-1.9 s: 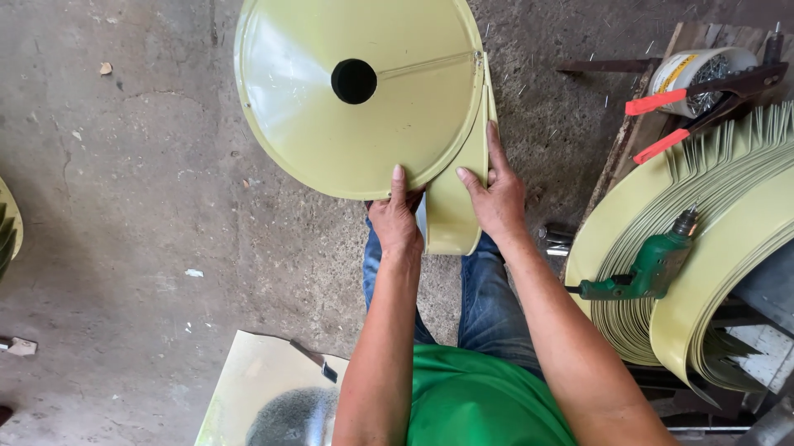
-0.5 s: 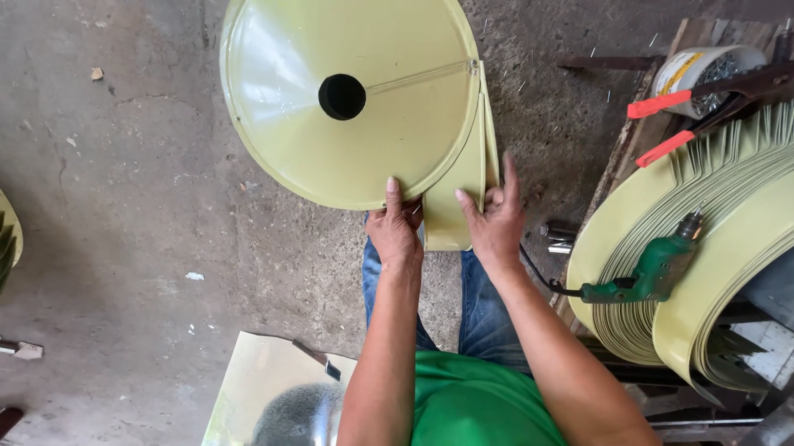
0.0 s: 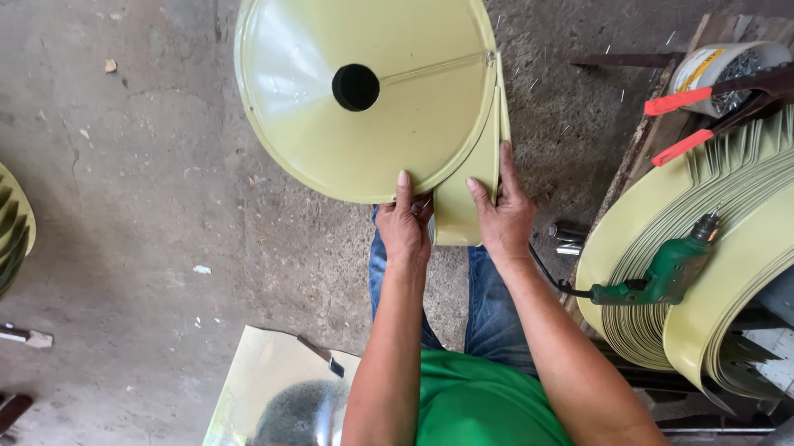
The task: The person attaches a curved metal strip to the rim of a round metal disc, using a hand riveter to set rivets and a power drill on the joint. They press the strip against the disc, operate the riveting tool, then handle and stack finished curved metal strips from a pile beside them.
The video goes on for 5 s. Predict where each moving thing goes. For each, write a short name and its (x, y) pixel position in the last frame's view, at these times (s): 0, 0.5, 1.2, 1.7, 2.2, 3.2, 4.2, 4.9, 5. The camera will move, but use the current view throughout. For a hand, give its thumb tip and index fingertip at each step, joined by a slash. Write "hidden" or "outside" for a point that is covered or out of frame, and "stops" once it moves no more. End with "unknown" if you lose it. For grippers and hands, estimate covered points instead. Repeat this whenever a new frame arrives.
pale yellow round metal disc: (362, 82) (367, 83) (370, 83) (371, 65) (374, 64) (366, 86) (370, 87) (365, 96) (365, 95)
curved pale yellow metal strip: (462, 201) (466, 210) (471, 212) (471, 200) (476, 189) (469, 205) stops
left hand: (401, 179)/(410, 179) (413, 174)/(409, 169) (418, 178)/(420, 181) outside/(476, 4) outside/(470, 8) unknown
right hand: (468, 182)/(508, 141) (474, 181)/(507, 142) (476, 178)/(508, 137) (475, 174)/(508, 129) (483, 171)/(509, 135) (480, 168)/(504, 133) stops

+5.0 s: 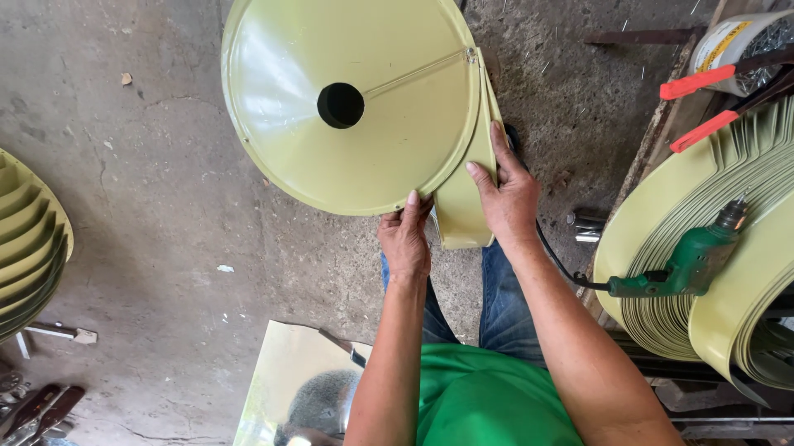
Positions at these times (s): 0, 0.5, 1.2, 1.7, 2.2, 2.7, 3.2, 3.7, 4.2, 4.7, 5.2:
curved pale yellow metal strip: (464, 206) (463, 199) (462, 196) (463, 200) (464, 194) (468, 192) (468, 198) (467, 193) (467, 182) (460, 195) (466, 204)
green power drill: (697, 260) (697, 260) (697, 260) (697, 260) (697, 260) (697, 260) (697, 260) (697, 260) (656, 246) (667, 249) (773, 238)
left hand: (411, 196)/(412, 189) (417, 190)/(416, 181) (415, 188)/(416, 182) (416, 188)/(419, 185) (414, 187)/(416, 185) (417, 188)/(419, 185) (439, 198)/(418, 194) (462, 164)/(443, 33) (448, 166)/(424, 36) (438, 172)/(417, 40) (463, 172)/(446, 45)
right hand: (469, 167)/(496, 123) (468, 167)/(496, 123) (463, 183)/(497, 120) (467, 184)/(497, 121) (485, 185)/(521, 128) (477, 154)/(502, 149) (459, 142)/(491, 141) (478, 145)/(510, 136) (638, 259)/(667, 257) (658, 269)/(647, 265) outside/(785, 225)

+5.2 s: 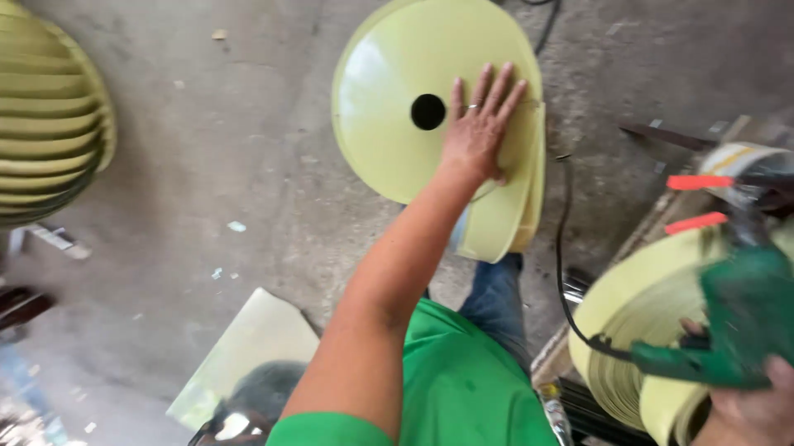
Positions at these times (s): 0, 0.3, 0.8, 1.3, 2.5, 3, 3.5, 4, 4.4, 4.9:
pale yellow round metal disc: (432, 102) (427, 102) (426, 109) (425, 111) (423, 111) (422, 109) (420, 107) (428, 102) (448, 108) (456, 122)
green power drill: (744, 316) (607, 219) (572, 179) (556, 166) (550, 157) (551, 157) (545, 153) (573, 173) (712, 315) (712, 313)
left hand: (502, 191)/(526, 82) (493, 187)/(518, 79) (492, 184)/(516, 80) (487, 179)/(513, 82) (487, 167)/(513, 87) (486, 180)/(511, 86) (484, 180)/(510, 84) (492, 189)/(515, 86) (500, 190)/(523, 86) (488, 187)/(504, 78)
right hand: (780, 349)/(757, 308) (599, 254)/(652, 218) (564, 214)/(606, 171) (550, 202)/(595, 160) (544, 191)/(580, 149) (545, 191)/(580, 149) (539, 188)/(575, 145) (557, 210)/(610, 160) (724, 338)/(727, 334) (733, 341)/(702, 310)

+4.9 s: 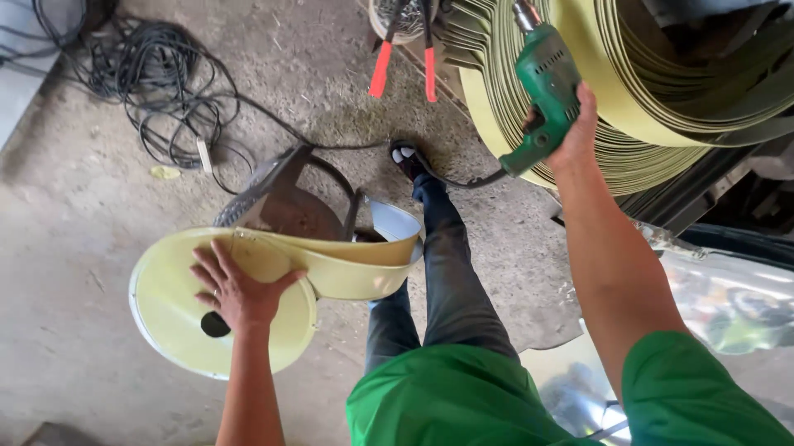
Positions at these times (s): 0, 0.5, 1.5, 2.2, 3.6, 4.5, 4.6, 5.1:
pale yellow round metal disc: (221, 304) (210, 313) (211, 313) (195, 304) (178, 320) stops
curved pale yellow metal strip: (351, 275) (348, 283) (333, 287) (310, 290) (300, 302) (297, 304) (295, 300) (301, 303)
green power drill: (548, 84) (541, 88) (528, 109) stops
hand riveter with orange grips: (407, 27) (407, 27) (417, 40) (269, 243) (276, 279) (283, 264) (273, 261) (285, 265)
left hand: (304, 276)/(207, 239) (298, 282)/(201, 246) (297, 285)/(202, 252) (285, 283)/(187, 245) (287, 288)/(216, 254) stops
right hand: (584, 82)/(544, 88) (574, 87)/(538, 95) (412, 26)/(435, 28) (288, 245)/(281, 192) (301, 272)/(291, 236) (304, 264)/(319, 242) (293, 261)/(312, 239) (306, 266)/(324, 245)

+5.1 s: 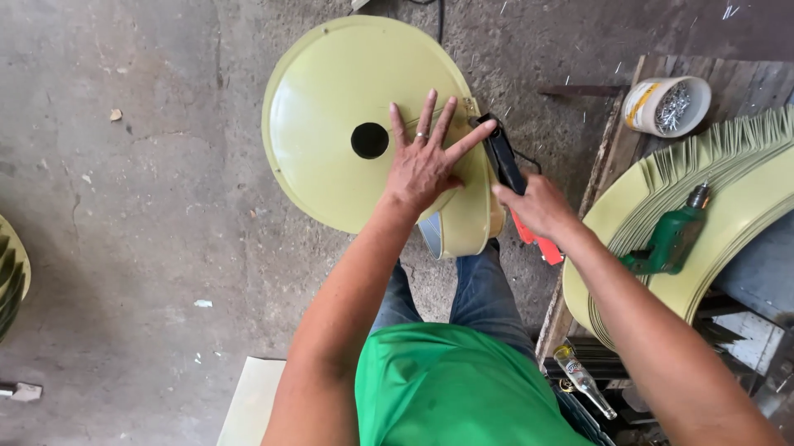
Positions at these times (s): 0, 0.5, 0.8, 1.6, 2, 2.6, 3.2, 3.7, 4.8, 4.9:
pale yellow round metal disc: (366, 126) (366, 128) (367, 132) (364, 131) (345, 153) stops
curved pale yellow metal strip: (465, 216) (473, 224) (472, 228) (485, 223) (543, 358) stops
hand riveter with orange grips: (511, 180) (503, 177) (514, 184) (587, 212) (610, 211) (590, 168) (605, 172) (616, 242) (585, 273) (583, 272)
small silver rivet: hidden hidden hidden hidden hidden hidden (683, 163) (727, 272) (718, 345) (718, 347)
left hand: (458, 191)/(488, 123) (457, 195)/(491, 124) (459, 195)/(491, 122) (479, 189)/(470, 127) (585, 220)/(558, 236) (587, 189)/(564, 193) (593, 204)/(568, 203) (588, 272)/(565, 258) (537, 300)/(525, 295) (538, 300)/(523, 295)
right hand: (494, 194)/(510, 192) (490, 189)/(519, 190) (504, 193)/(512, 184) (573, 212)/(574, 227) (614, 218)/(602, 220) (625, 121)/(626, 122) (692, 175)/(674, 168) (734, 292)/(710, 278) (725, 359)/(700, 353) (725, 362)/(698, 351)

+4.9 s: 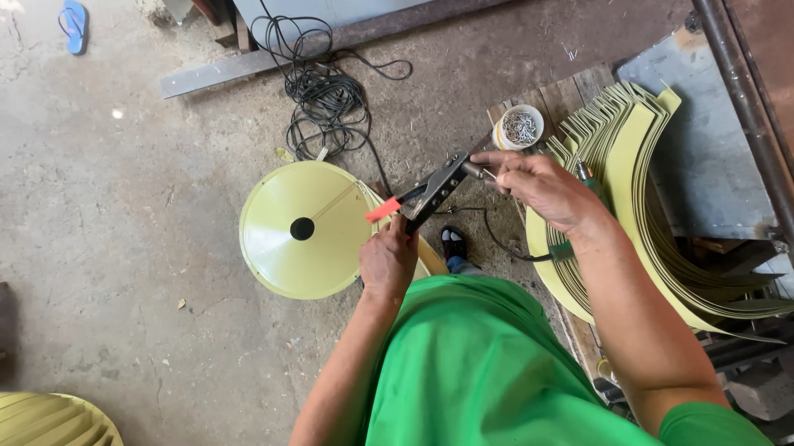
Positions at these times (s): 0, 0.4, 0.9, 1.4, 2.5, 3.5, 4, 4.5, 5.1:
small silver rivet: (491, 176) (483, 177) (486, 177) (490, 178) (480, 180) (475, 177) (477, 172) (470, 168) (461, 162)
left hand: (416, 231)/(402, 230) (419, 229)/(404, 231) (417, 229)/(403, 231) (412, 232)/(400, 229) (415, 231)/(400, 231) (419, 233)/(406, 235) (421, 238)/(408, 237) (443, 223)/(428, 243) (432, 226)/(412, 237)
right hand: (501, 182)/(491, 189) (491, 187)/(498, 200) (494, 182)/(481, 186) (494, 187)/(497, 199) (490, 191)/(502, 200) (482, 193)/(490, 200) (479, 181)/(477, 189) (455, 240)/(451, 230) (472, 169)/(474, 166)

